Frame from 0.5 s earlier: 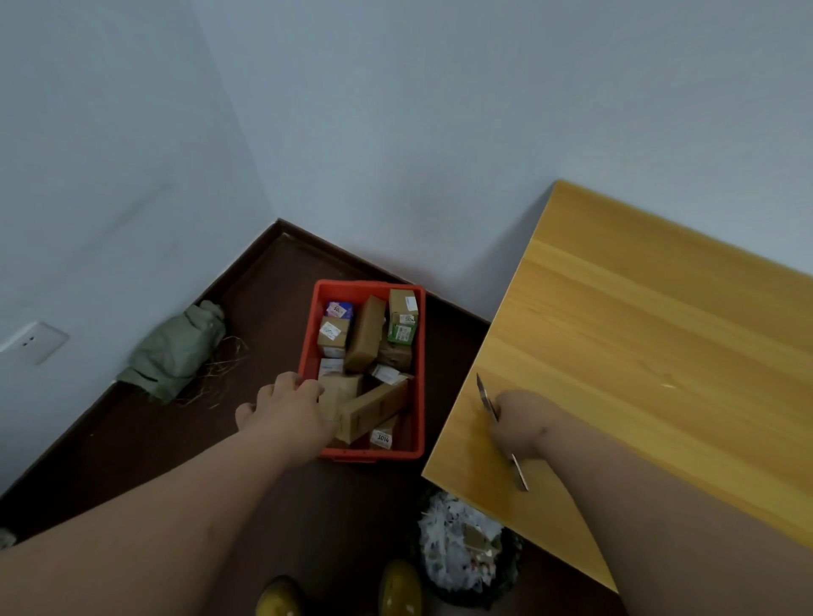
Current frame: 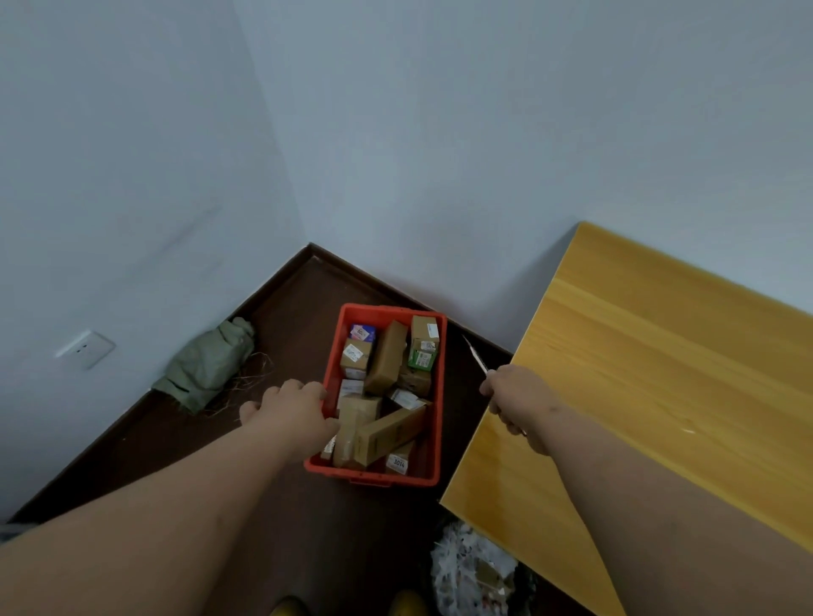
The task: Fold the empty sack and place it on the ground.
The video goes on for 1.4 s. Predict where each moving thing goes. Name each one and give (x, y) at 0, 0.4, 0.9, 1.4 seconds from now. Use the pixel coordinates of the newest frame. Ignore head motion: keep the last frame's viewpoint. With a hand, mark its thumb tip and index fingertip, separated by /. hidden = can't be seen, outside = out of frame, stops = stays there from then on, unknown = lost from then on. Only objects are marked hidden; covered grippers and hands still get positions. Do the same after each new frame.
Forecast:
silver utility knife: (495, 386) (487, 369) (505, 386) (530, 423)
left hand: (341, 414)/(324, 388) (352, 411)/(337, 392) (370, 419)/(353, 396) (361, 425)/(346, 403)
right hand: (490, 374)/(482, 387) (487, 366)/(474, 376) (514, 399)/(492, 391) (528, 425)/(527, 424)

